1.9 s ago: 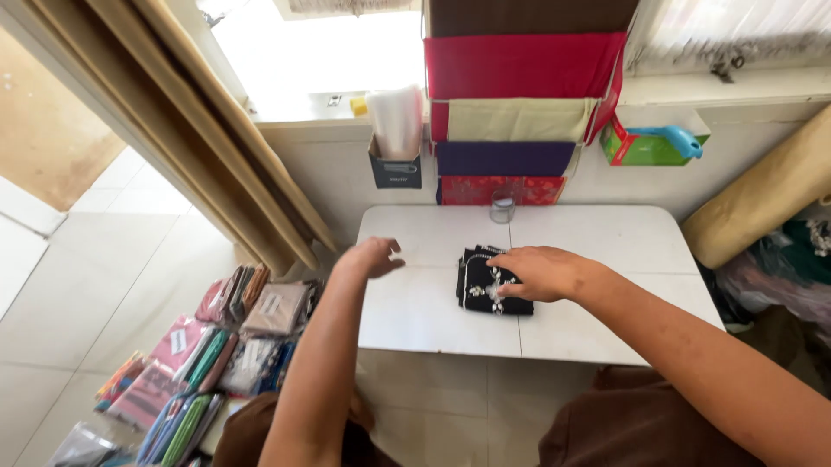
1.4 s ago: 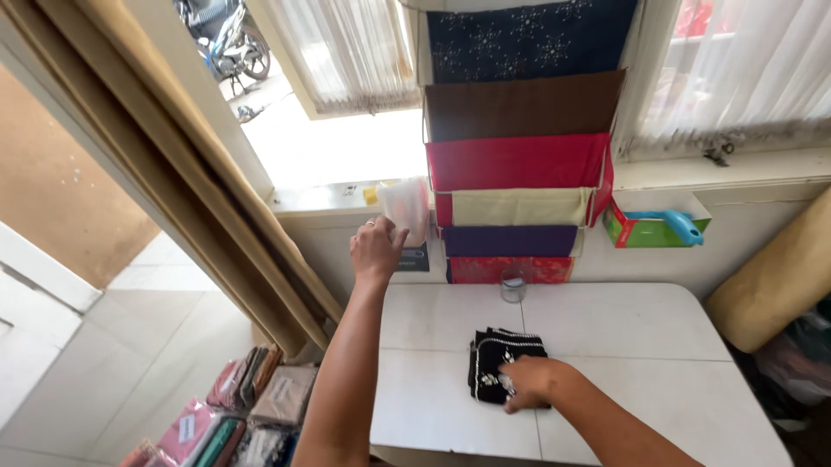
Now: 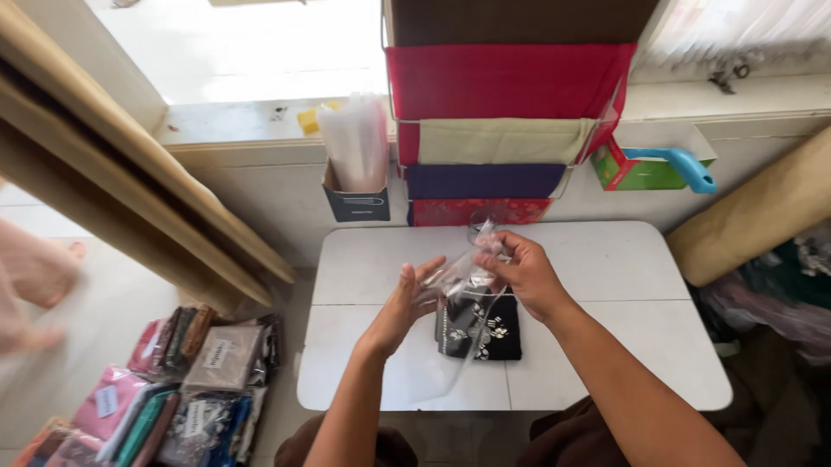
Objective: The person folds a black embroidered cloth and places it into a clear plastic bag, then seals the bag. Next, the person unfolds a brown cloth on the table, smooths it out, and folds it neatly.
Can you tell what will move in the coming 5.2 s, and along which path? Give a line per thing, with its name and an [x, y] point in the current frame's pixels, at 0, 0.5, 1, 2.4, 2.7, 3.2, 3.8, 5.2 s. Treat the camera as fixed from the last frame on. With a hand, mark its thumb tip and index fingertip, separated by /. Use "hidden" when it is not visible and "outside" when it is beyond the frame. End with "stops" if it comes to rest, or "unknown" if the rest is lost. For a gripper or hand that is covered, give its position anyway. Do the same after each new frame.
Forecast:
black embroidered cloth: [479, 326] [479, 326] [479, 326] [479, 326] [479, 326] [473, 328] [487, 283] [439, 284]
clear plastic bag: [449, 309] [333, 300] [315, 293] [366, 303] [344, 323] [344, 324] [316, 342] [316, 342]
left hand: [400, 264]/[441, 260] [404, 262]/[415, 257] [413, 277]/[411, 270] [413, 315]/[408, 307] [398, 327]/[394, 315] [392, 326]/[395, 315] [435, 294]/[433, 294] [440, 281]/[436, 293]
right hand: [474, 258]/[477, 245] [470, 272]/[471, 251] [468, 271]/[467, 265] [425, 299]/[424, 294] [462, 288]/[479, 254] [471, 330]/[478, 305] [495, 287]/[495, 265] [454, 285]/[450, 263]

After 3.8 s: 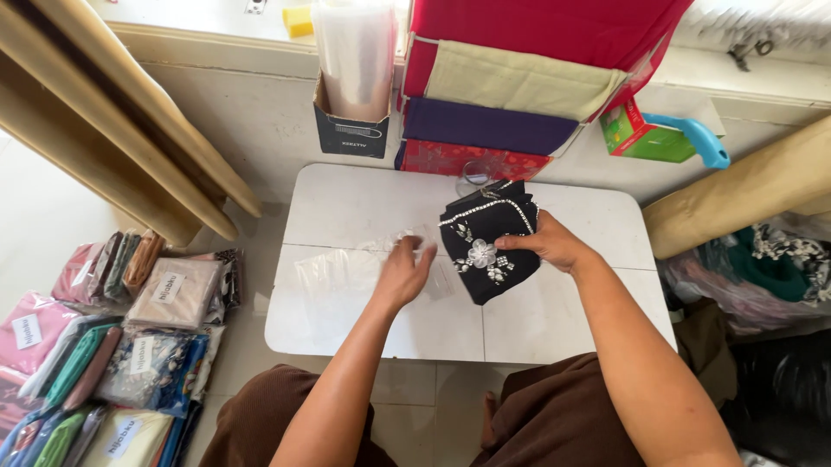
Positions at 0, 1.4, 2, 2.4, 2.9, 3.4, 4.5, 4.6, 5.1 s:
black embroidered cloth: [490, 241] [447, 238] [447, 240] [451, 244] [444, 243] [425, 263] [451, 236] stops
left hand: [426, 249]/[420, 248] [445, 235]/[437, 248] [450, 240]/[436, 248] [453, 254]/[445, 247] [438, 227]/[433, 242] [440, 248]/[433, 259] [436, 250]/[433, 245] [432, 249]/[430, 243] [432, 247]/[427, 214]
right hand: [493, 247]/[493, 224] [453, 241]/[449, 217] [464, 218]/[459, 212] [469, 223]/[465, 223] [466, 225]/[468, 199] [417, 319]/[411, 226] [465, 237]/[462, 217] [466, 238]/[462, 215] [468, 249]/[462, 219]

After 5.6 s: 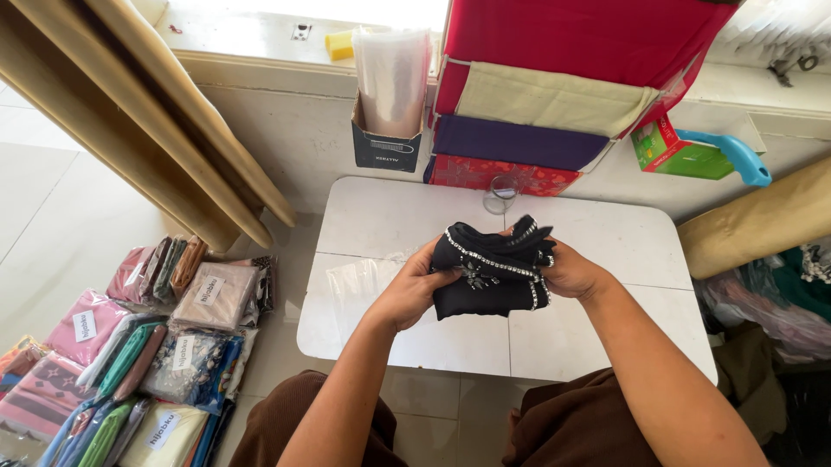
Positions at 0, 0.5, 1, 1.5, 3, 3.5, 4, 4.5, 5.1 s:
black embroidered cloth: [490, 269] [483, 266] [454, 268] [461, 265] [516, 302] [510, 293] [482, 275] [467, 265] [475, 264]
clear plastic bag: [369, 289] [369, 289] [369, 289] [369, 289] [425, 268] [413, 265] [390, 257] stops
left hand: [468, 271]/[472, 245] [466, 254]/[471, 251] [453, 250]/[440, 240] [457, 268]/[422, 214] [455, 286]/[457, 285] [449, 287]/[449, 285] [479, 278]/[470, 278] [450, 248]/[447, 235] [462, 267]/[446, 228]
right hand: [509, 269]/[502, 236] [503, 245]/[504, 209] [443, 332]/[449, 224] [461, 298]/[457, 236] [518, 312]/[506, 289] [508, 305]/[501, 262] [501, 288]/[485, 252] [485, 297]/[509, 198] [485, 262]/[483, 242]

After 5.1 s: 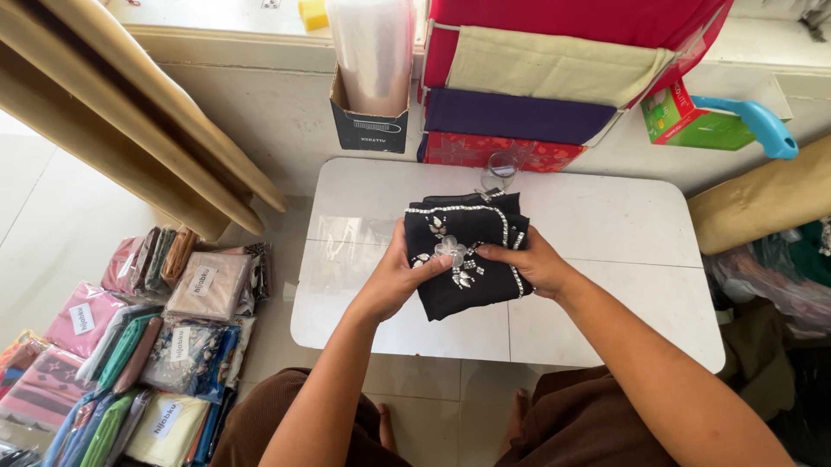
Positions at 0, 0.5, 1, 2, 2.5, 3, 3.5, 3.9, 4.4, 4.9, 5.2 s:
black embroidered cloth: [466, 254] [470, 273] [448, 263] [494, 283] [496, 267] [491, 251] [497, 248] [481, 260] [463, 258] [458, 261] [463, 270]
clear plastic bag: [370, 249] [370, 249] [370, 249] [404, 247] [416, 244] [421, 236] [421, 224] [393, 230] [410, 243] [401, 228] [411, 240]
left hand: [452, 259]/[434, 217] [452, 266]/[464, 254] [438, 249]/[432, 230] [432, 254]/[434, 254] [450, 258]/[454, 255] [457, 251]/[462, 247] [408, 256]/[344, 244] [447, 251]/[413, 233] [475, 273]/[463, 247] [459, 253]/[446, 246] [434, 251]/[441, 253]
right hand: [478, 251]/[476, 229] [510, 288]/[480, 243] [456, 302]/[442, 237] [501, 297]/[495, 285] [504, 286]/[490, 242] [496, 272]/[485, 205] [488, 265]/[483, 216] [465, 286]/[493, 227] [462, 284]/[489, 238] [445, 287]/[473, 244] [467, 277]/[462, 231]

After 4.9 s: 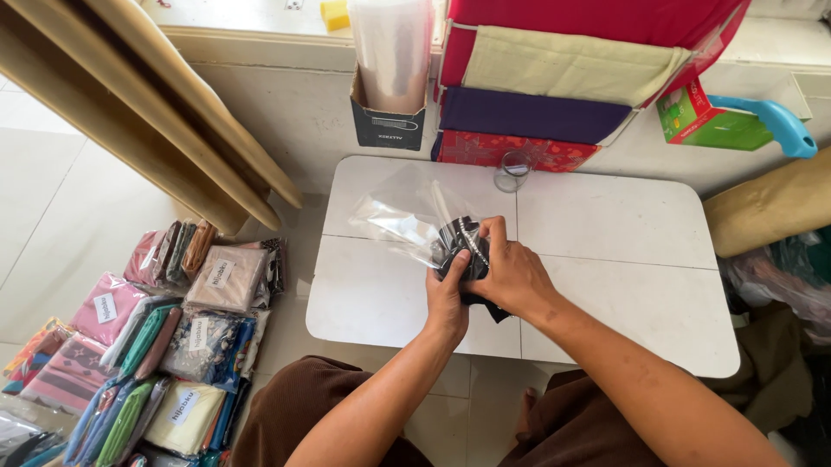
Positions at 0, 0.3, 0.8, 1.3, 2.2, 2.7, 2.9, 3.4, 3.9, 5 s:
black embroidered cloth: [469, 257] [473, 267] [466, 260] [458, 247] [453, 234] [458, 245] [462, 244] stops
clear plastic bag: [415, 222] [426, 234] [422, 219] [427, 219] [404, 209] [403, 216] [400, 214] [405, 211] [406, 222] [427, 222]
left hand: [470, 249]/[457, 243] [445, 247]/[452, 250] [434, 241]/[449, 241] [428, 233]/[434, 235] [381, 224]/[441, 215] [427, 228]/[451, 221] [426, 233]/[446, 225] [423, 228]/[451, 221] [397, 225]/[461, 215] [418, 228]/[467, 223]
right hand: [456, 282]/[484, 241] [478, 273]/[474, 228] [463, 286]/[458, 231] [466, 258]/[475, 232] [446, 277]/[463, 252] [456, 292]/[487, 239] [477, 260]/[515, 220] [478, 258]/[474, 240] [449, 306]/[451, 238] [464, 295]/[437, 252]

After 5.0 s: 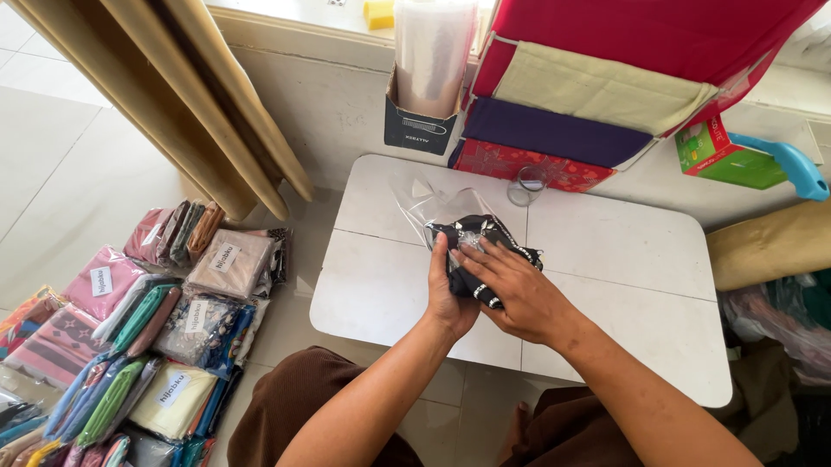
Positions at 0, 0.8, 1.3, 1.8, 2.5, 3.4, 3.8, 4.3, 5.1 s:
black embroidered cloth: [480, 257] [478, 249] [473, 247] [488, 237] [516, 245] [490, 239] [476, 256] [483, 243] [480, 289]
clear plastic bag: [448, 227] [444, 226] [436, 223] [463, 221] [509, 266] [490, 237] [475, 244] [486, 211] [486, 281]
left hand: [437, 232]/[484, 233] [467, 241]/[483, 242] [439, 232]/[478, 232] [483, 263]/[495, 242] [501, 254]/[494, 244] [478, 224]/[482, 207] [449, 208]/[469, 206] [473, 248]/[466, 221] [477, 248]/[483, 250]
right hand: [476, 302]/[455, 257] [483, 286]/[455, 258] [474, 300]/[459, 255] [492, 253]/[495, 242] [542, 270]/[564, 197] [531, 236]/[527, 212] [493, 308]/[513, 200] [491, 271]/[500, 223] [537, 224]/[597, 179]

